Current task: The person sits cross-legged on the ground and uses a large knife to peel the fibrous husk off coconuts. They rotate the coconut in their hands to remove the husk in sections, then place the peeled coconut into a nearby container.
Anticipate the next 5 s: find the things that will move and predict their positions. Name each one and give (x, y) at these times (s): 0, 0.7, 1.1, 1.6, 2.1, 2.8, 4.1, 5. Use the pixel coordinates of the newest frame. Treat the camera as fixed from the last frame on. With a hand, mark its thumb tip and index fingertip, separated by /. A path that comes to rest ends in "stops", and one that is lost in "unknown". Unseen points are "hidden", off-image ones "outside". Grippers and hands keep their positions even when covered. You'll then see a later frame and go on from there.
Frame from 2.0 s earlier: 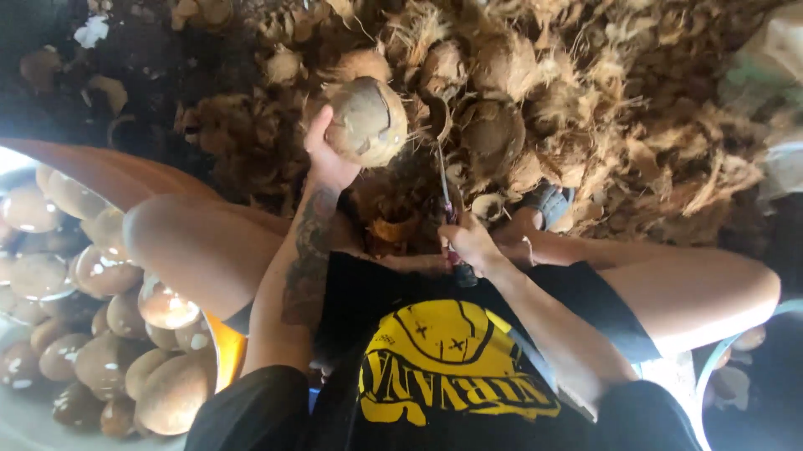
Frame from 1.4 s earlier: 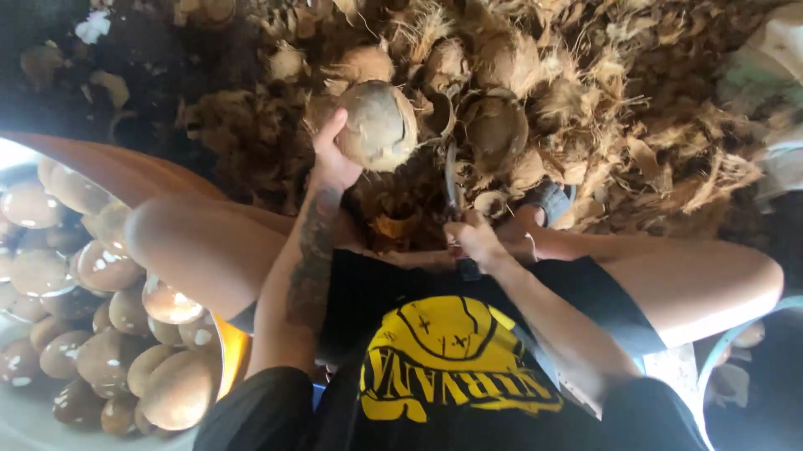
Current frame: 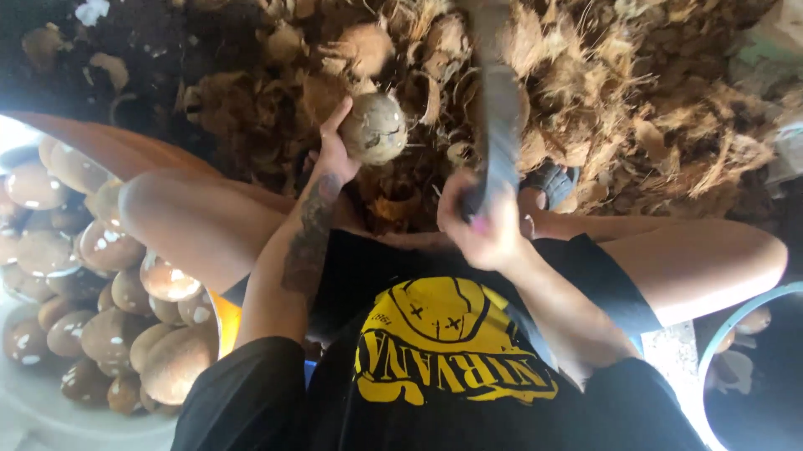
round brown coconut: (374, 128) (376, 137) (370, 124) (377, 126) (381, 125) (369, 101) (377, 114) (379, 126)
large curved knife: (498, 132) (641, 275) (467, 150) (439, 175) (426, 174) (454, 166) (423, 170) (420, 178)
left hand: (347, 103)/(357, 104) (358, 106)/(371, 110) (339, 90)/(366, 87) (344, 82)/(365, 83) (357, 97)/(369, 94) (316, 82)/(336, 65) (348, 96)/(360, 87) (361, 102)/(371, 102)
right hand: (444, 213)/(449, 223) (448, 199)/(451, 196) (456, 201)/(454, 208) (443, 215)/(447, 225) (435, 223)/(438, 220) (445, 205)/(452, 202) (430, 225)/(433, 228) (443, 227)/(448, 224)

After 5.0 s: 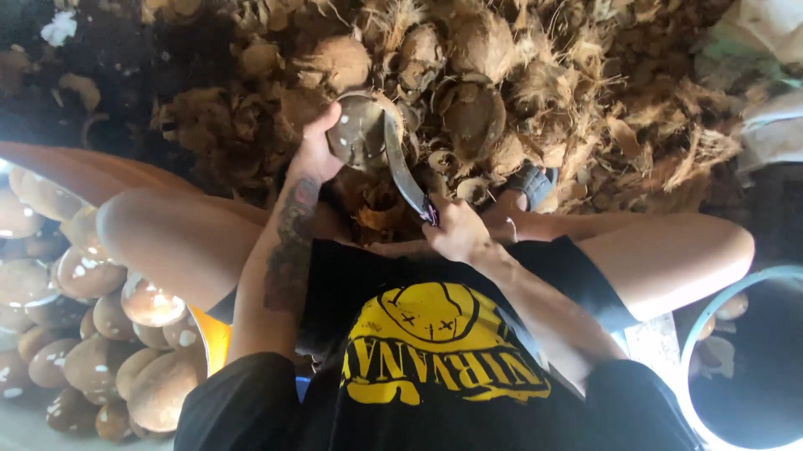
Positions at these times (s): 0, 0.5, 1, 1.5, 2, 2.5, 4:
large curved knife: (406, 182) (571, 253) (445, 171) (427, 181) (435, 168) (537, 260) (404, 182)
left hand: (345, 107)/(355, 107) (347, 101)/(349, 111) (332, 111)/(352, 96) (349, 103)/(356, 97) (346, 109)/(353, 110) (349, 107)/(358, 114) (326, 105)/(344, 105)
right hand: (431, 230)/(435, 227) (442, 208)/(446, 232) (429, 210)/(433, 207) (435, 210)/(433, 213) (435, 202)/(436, 204) (433, 199)/(441, 202) (419, 228)/(420, 228)

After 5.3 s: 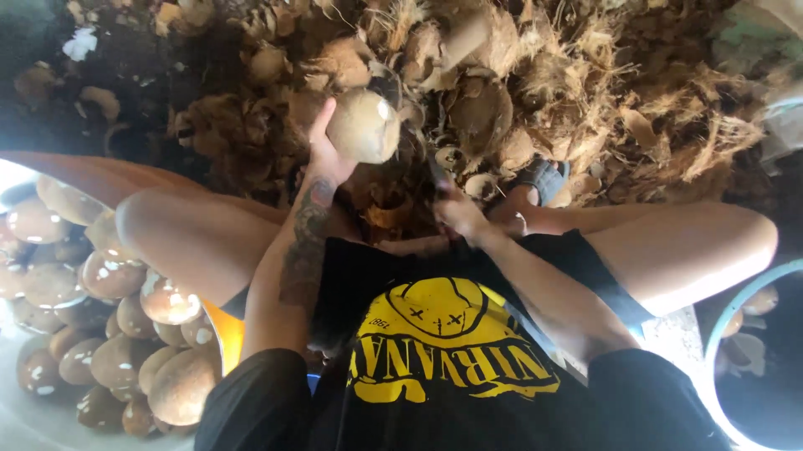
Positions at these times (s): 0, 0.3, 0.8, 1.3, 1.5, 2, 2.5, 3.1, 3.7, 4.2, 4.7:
round brown coconut: (364, 127) (370, 134) (361, 125) (369, 137) (373, 152) (373, 143) (357, 124) (366, 131) (390, 149) (380, 141) (413, 148)
large curved knife: (435, 167) (449, 160) (522, 174) (454, 158) (495, 201) (477, 142) (446, 161) (429, 158) (434, 140) (439, 142) hidden
left hand: (331, 93)/(352, 89) (338, 98)/(368, 93) (334, 102)/(345, 101) (350, 110)/(358, 99) (359, 119)/(363, 117) (358, 110)/(358, 118) (317, 103)/(351, 93) (323, 108)/(373, 97) (361, 123)/(391, 115) (349, 114)/(378, 113) (397, 120)/(396, 126)
right hand: (434, 216)/(428, 193) (441, 198)/(442, 198) (438, 214)/(449, 217) (444, 206)/(443, 215) (454, 211)/(452, 208) (443, 213)/(444, 223) (442, 200)/(446, 208) (441, 204)/(440, 179) (449, 183)/(452, 171) (443, 177)/(450, 179) (431, 123)/(422, 115)

